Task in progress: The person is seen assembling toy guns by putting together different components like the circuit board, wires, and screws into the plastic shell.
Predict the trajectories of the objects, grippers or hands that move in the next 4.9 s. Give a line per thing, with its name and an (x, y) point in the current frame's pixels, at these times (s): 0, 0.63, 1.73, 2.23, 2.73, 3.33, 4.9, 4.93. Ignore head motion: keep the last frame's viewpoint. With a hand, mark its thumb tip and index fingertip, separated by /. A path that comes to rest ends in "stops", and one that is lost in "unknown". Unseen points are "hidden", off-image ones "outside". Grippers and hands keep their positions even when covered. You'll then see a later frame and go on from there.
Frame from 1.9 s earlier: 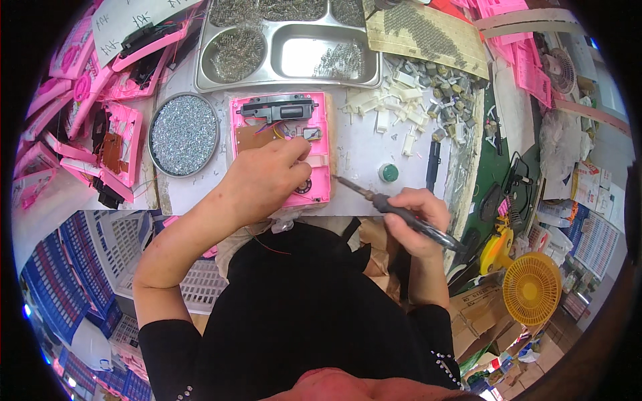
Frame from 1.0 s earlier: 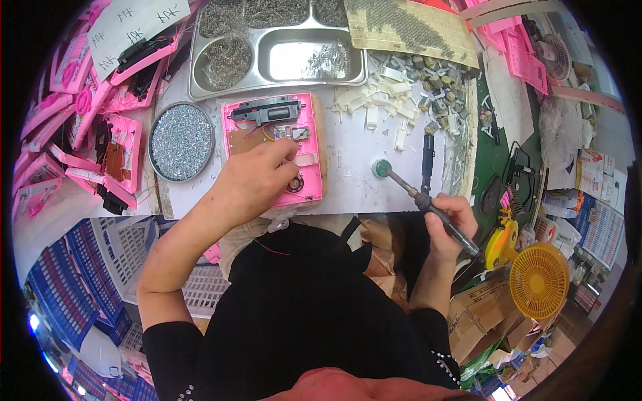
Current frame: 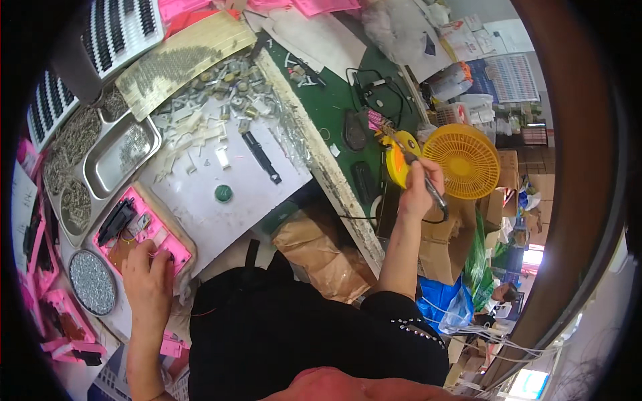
soldering iron: (417, 168) (386, 132) stops
left hand: (166, 264)/(163, 254) (156, 277)/(142, 264) (143, 250)/(135, 236) (142, 252)/(135, 241) (151, 248)/(141, 232) (165, 254)/(143, 227) (166, 256)/(139, 234) (166, 256)/(139, 233)
right hand: (413, 164)/(418, 161) (367, 151)/(364, 142) (149, 212)/(160, 203) (156, 218)/(159, 196) (148, 214)/(158, 198) (157, 213)/(165, 204) stops

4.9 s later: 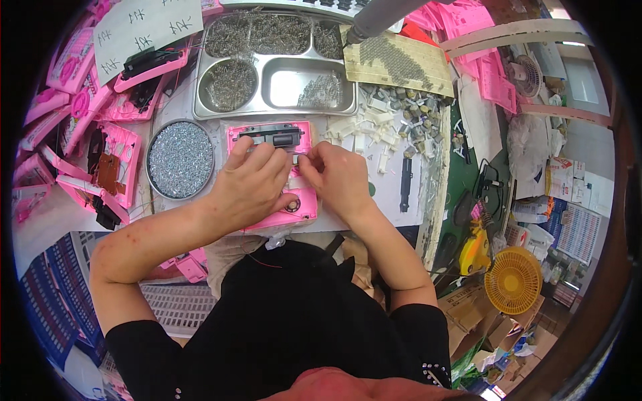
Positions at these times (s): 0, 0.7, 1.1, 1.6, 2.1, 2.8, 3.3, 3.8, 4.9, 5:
pink plastic back cover: hidden hidden hidden hidden (506, 92) (533, 98) (426, 163) (291, 165) (271, 175) (269, 174)
left hand: (286, 199)/(280, 162) (289, 200)/(281, 171) (291, 199)/(282, 161) (278, 209)/(282, 164) (268, 214)/(282, 170) (270, 207)/(286, 171) (265, 192)/(277, 164) (261, 205)/(244, 146) (245, 213)/(231, 181) (244, 211)/(228, 177)
right hand: (301, 159)/(313, 160) (305, 160)/(312, 160) (308, 157)/(314, 160) (300, 159)/(306, 158) (478, 70)/(484, 74) (534, 118)/(533, 113) (436, 199)/(427, 175) (314, 194)/(334, 151) (297, 199)/(293, 156) (297, 198)/(292, 156)

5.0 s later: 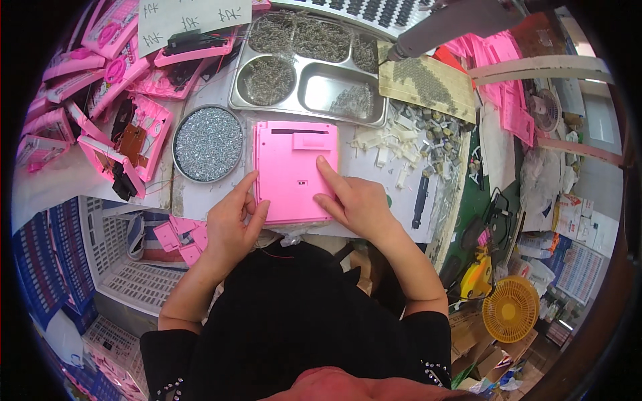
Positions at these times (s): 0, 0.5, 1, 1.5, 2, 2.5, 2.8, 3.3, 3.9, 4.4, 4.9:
left hand: (263, 204)/(253, 169) (266, 204)/(254, 166) (265, 203)/(254, 168) (267, 205)/(255, 172) (214, 151)/(209, 146) (208, 141)/(198, 142) (201, 146)/(191, 148) (212, 147)/(205, 154) (290, 236)/(284, 229) (307, 255)/(301, 257) (314, 232)/(310, 240)
right hand: (317, 199)/(318, 158) (320, 200)/(315, 167) (323, 197)/(328, 163) (323, 202)/(335, 166) (333, 185)/(341, 164) (219, 123)/(221, 117) (214, 108)/(225, 105) (326, 202)/(326, 196) (296, 231)/(281, 221) (308, 253)/(300, 248) (318, 239)/(319, 233)

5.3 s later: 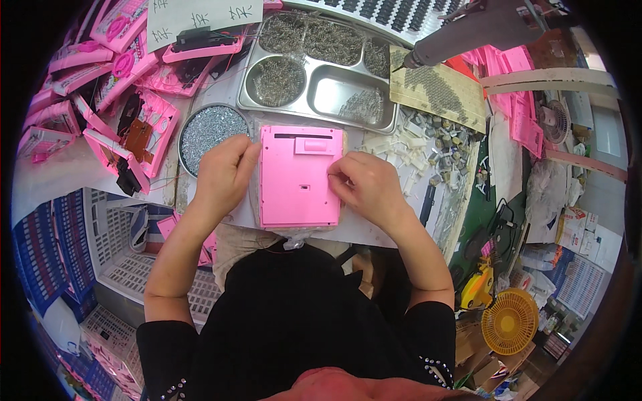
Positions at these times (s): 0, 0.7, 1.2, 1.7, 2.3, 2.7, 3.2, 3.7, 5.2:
gray electric screwdriver: (473, 30) (473, 30) (473, 30) (473, 30) (473, 30) (473, 30) (473, 30) (426, 78) (440, 262)
left hand: (257, 149)/(249, 154) (270, 144)/(258, 142) (197, 150)/(188, 159) (261, 151)/(260, 142) (256, 160)/(266, 145) (253, 156)/(256, 137) (221, 144)/(215, 140) (215, 136)/(207, 137) (311, 202)/(292, 199)
right hand: (335, 177)/(337, 173) (350, 173)/(350, 163) (233, 131)/(234, 128) (284, 106)/(290, 100) (337, 133)/(340, 129) (351, 133)/(347, 125) (435, 34)/outside (381, 103)/(381, 48) (367, 251)/(390, 233)

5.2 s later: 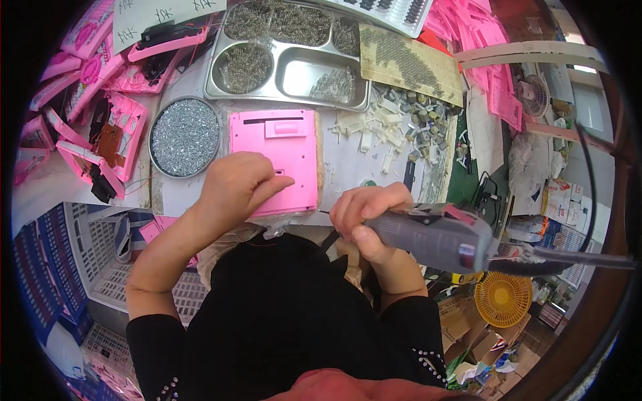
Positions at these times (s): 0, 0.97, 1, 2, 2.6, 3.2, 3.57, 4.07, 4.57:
gray electric screwdriver: (426, 236) (374, 217) (388, 208) (377, 89) (295, 120) (321, 122) (300, 98) (287, 73) (312, 94)
left hand: (286, 187)/(266, 186) (283, 192)/(281, 182) (283, 194)/(282, 182) (289, 194)/(283, 186) (277, 193)/(273, 185) (245, 167)/(236, 155) (234, 154)/(221, 138) (199, 132)/(196, 129) (216, 154)/(210, 145)
right hand: (348, 232)/(370, 210) (308, 200)/(325, 189) (314, 199)/(331, 185) (299, 96)/(318, 84) (223, 140)/(234, 124) (226, 166)/(242, 128) (215, 134)/(235, 100) (217, 101)/(239, 86) (218, 134)/(236, 98)

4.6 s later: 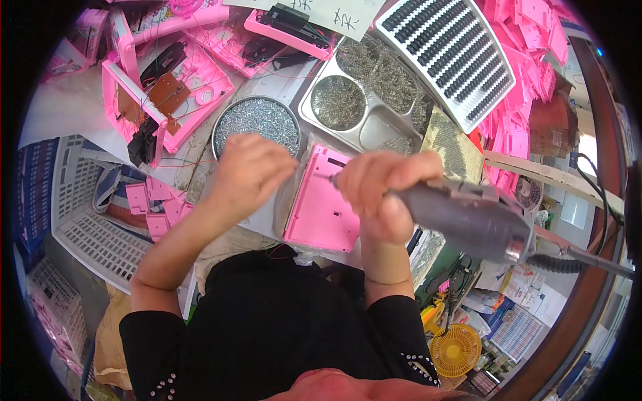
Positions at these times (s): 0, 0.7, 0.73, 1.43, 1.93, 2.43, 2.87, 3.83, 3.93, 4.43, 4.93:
pink plastic back cover: (325, 198) (325, 198) (325, 198) (325, 198) (325, 198) (341, 197) (331, 200) (332, 203) (332, 206) (332, 202) (333, 198)
gray electric screwdriver: (456, 219) (420, 248) (415, 244) (382, 264) (385, 290) (396, 268) (454, 255) (446, 242) (417, 214) (439, 245) (463, 230)
left hand: (287, 172)/(289, 163) (284, 174)/(283, 164) (279, 159)/(277, 149) (287, 214)/(286, 208) (276, 226)/(290, 216) (345, 190)/(358, 173) (343, 181)/(354, 164) (342, 180)/(354, 162) (344, 181)/(355, 163) (341, 178)/(352, 161) (330, 234)/(366, 173)
right hand: (379, 203)/(398, 178) (340, 237)/(355, 214) (332, 234)/(348, 214) (306, 251)/(324, 238) (308, 280)/(325, 265) (330, 278)/(345, 250) (411, 239)/(424, 224) (395, 229)/(413, 211) (372, 214)/(387, 204) (389, 241)/(405, 221) (421, 220)/(435, 202)

